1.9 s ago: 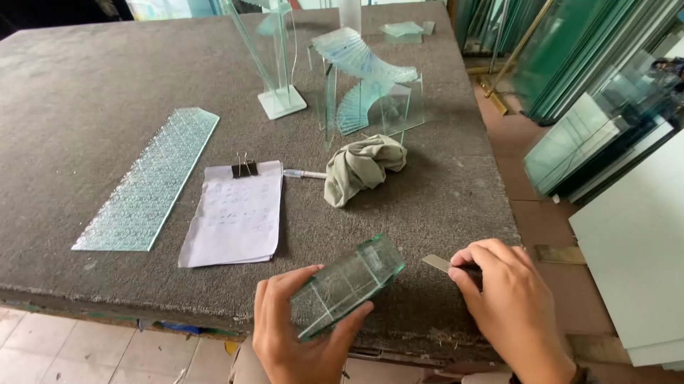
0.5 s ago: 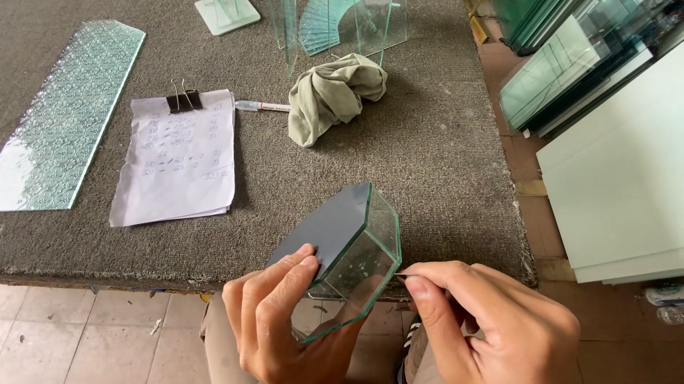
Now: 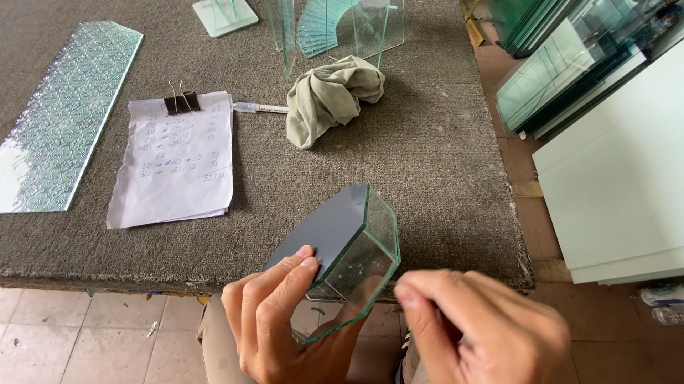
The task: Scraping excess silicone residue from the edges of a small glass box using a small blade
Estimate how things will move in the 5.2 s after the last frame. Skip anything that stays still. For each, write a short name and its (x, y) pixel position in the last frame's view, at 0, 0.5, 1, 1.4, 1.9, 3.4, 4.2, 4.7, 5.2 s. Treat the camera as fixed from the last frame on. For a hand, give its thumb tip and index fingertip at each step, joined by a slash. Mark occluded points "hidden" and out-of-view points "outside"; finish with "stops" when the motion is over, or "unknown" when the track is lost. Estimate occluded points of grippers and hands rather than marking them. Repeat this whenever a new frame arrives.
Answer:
octagonal glass box with dark gray base: (336, 262) (335, 264) (335, 263) (336, 265) (336, 264) (341, 265) (339, 265) (337, 264) (323, 270)
small metal blade: hidden hidden hidden (401, 280) hidden hidden hidden hidden (409, 269)
left hand: (367, 268)/(314, 271) (367, 270)/(314, 272) (368, 267)/(313, 271) (365, 268)/(315, 270) (367, 268)/(313, 271) (372, 267)/(316, 272) (365, 262)/(311, 269) (374, 264)/(310, 265) (357, 302)/(313, 253)
right hand: (411, 277)/(402, 293) (409, 278)/(403, 292) (416, 273)/(407, 280) (413, 277)/(406, 286) (416, 273)/(407, 280) (412, 278)/(405, 287) (361, 363)/(355, 325) (473, 312)/(447, 268) (433, 260)/(428, 264)

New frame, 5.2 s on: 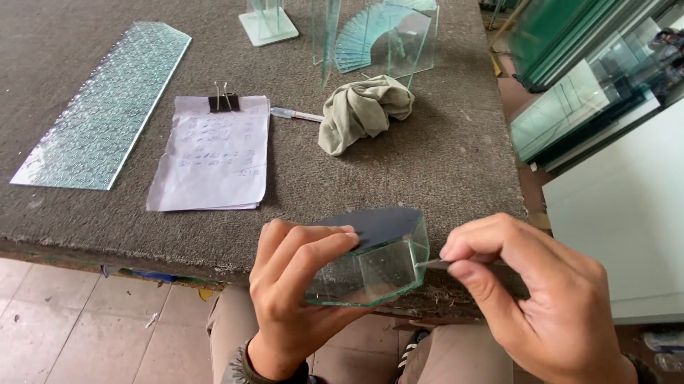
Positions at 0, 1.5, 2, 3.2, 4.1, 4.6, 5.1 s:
octagonal glass box with dark gray base: (360, 256) (311, 239) (310, 240) (317, 235) (326, 234) (321, 233) (322, 239)
small metal blade: (438, 263) (322, 247) (313, 253) (325, 248) (354, 239) (359, 244) (356, 250)
left hand: (389, 288)/(352, 240) (342, 267)/(311, 212) (346, 265)/(313, 213) (349, 252)/(313, 214) (359, 257)/(314, 213) (348, 262)/(315, 209) (350, 266)/(317, 212)
right hand: (462, 256)/(455, 261) (353, 233)/(328, 237) (343, 238)/(317, 240) (353, 238)/(329, 236) (372, 241)/(359, 227) (388, 235)/(362, 233) (385, 247)/(359, 243)

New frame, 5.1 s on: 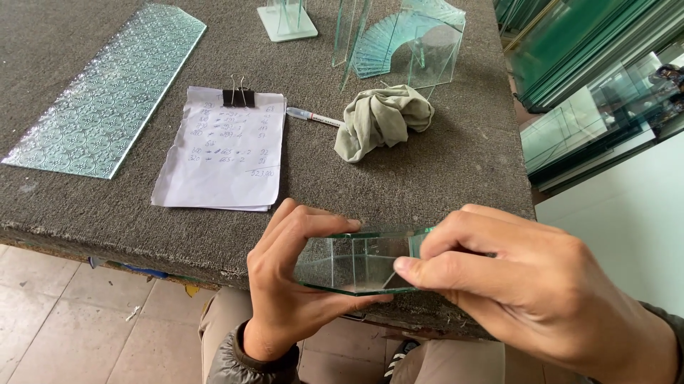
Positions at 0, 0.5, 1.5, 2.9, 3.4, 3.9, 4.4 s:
octagonal glass box with dark gray base: (360, 261) (366, 262) (372, 252) (374, 254) (376, 252) (381, 266) (384, 265)
small metal blade: (402, 278) (413, 283) (432, 274) (430, 272) (428, 269) (437, 288) (447, 285)
left hand: (391, 294)/(355, 231) (396, 300)/(355, 237) (401, 276)/(353, 224) (405, 279)/(359, 228) (406, 280)/(358, 226) (411, 301)/(370, 232) (414, 302)/(373, 232)
right hand: (435, 278)/(405, 271) (442, 284)/(417, 277) (458, 272)/(434, 258) (462, 260)/(437, 253) (451, 259)/(427, 255) (467, 270)/(437, 273) (469, 274)/(446, 271)

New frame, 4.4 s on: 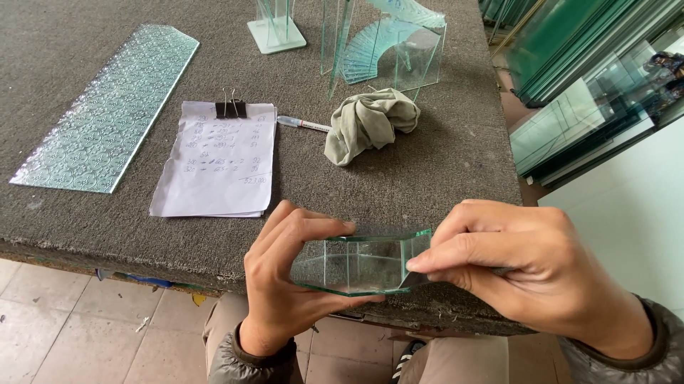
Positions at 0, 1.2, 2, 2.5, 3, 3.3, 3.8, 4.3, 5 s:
octagonal glass box with dark gray base: (358, 261) (361, 258) (364, 260) (373, 264) (369, 262) stops
small metal blade: (416, 277) (397, 278) (389, 282) (416, 291) (402, 284) (388, 286) (415, 271) (412, 277) (410, 282)
left hand: (386, 294)/(347, 232) (394, 288)/(353, 234) (400, 291)/(359, 237) (404, 292)/(371, 240) (401, 294)/(363, 239) (400, 292)/(361, 239) (404, 289)/(362, 234) (399, 290)/(362, 236) (398, 290)/(358, 236)
right hand: (436, 266)/(414, 265) (425, 266)/(397, 266) (416, 271)/(388, 267) (440, 282)/(414, 279) (425, 274)/(402, 272) (412, 275)/(386, 271) (435, 261)/(417, 258) (428, 267)/(411, 267) (427, 270)/(407, 269)

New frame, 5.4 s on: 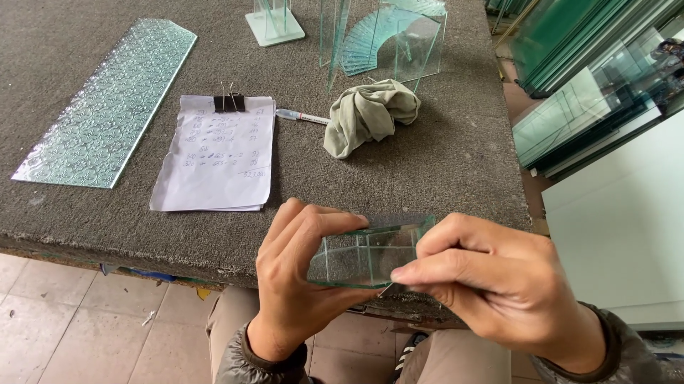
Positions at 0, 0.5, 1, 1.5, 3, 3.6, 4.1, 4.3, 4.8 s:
small metal blade: (398, 287) (411, 273) (417, 273) (415, 279) (421, 273) (420, 271) (411, 286) (415, 281) (401, 283)
left hand: (391, 284)/(361, 227) (396, 282)/(360, 228) (404, 278)/(362, 230) (400, 276)/(361, 228) (404, 278)/(362, 230) (406, 278)/(363, 231) (401, 280)/(370, 234) (405, 280)/(370, 234) (399, 285)/(369, 233)
right hand: (420, 279)/(396, 274) (431, 262)/(410, 260) (435, 265)/(418, 260) (433, 271)/(413, 267) (438, 268)/(422, 261) (440, 261)/(420, 258) (436, 276)/(412, 271) (436, 273)/(412, 268) (428, 272)/(402, 269)

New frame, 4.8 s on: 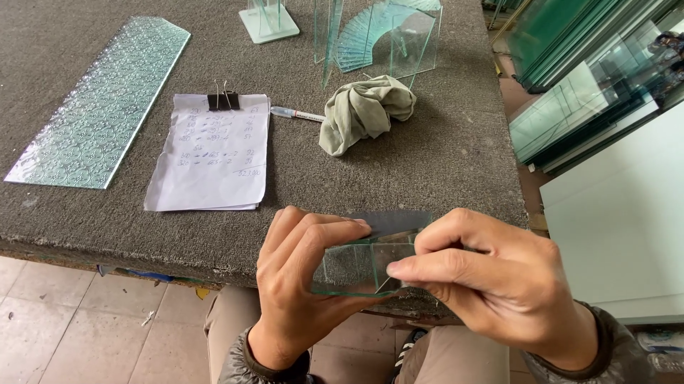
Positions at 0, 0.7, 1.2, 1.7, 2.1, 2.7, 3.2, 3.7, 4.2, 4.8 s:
octagonal glass box with dark gray base: (369, 254) (373, 257) (352, 228) (338, 241) (338, 241) (326, 235) (302, 230) stops
small metal blade: (394, 283) (386, 290) (478, 281) (450, 320) (439, 334) (408, 270) (316, 260) (323, 270) (321, 268) (318, 260)
left hand: (392, 285)/(362, 232) (399, 289)/(367, 234) (376, 242)/(379, 249) (362, 315)/(363, 318) (356, 339)/(336, 332) (295, 279)/(287, 207) (285, 267)/(267, 200) (288, 278)/(268, 204) (292, 274)/(272, 203) (292, 273)/(276, 208)
right hand: (422, 271)/(395, 268) (417, 277)/(385, 275) (486, 277)/(478, 277) (462, 316)/(449, 313) (450, 328)/(437, 328) (424, 269)/(430, 268) (331, 261)/(326, 256) (340, 274)/(327, 271) (348, 279)/(325, 270) (332, 269)/(319, 267)

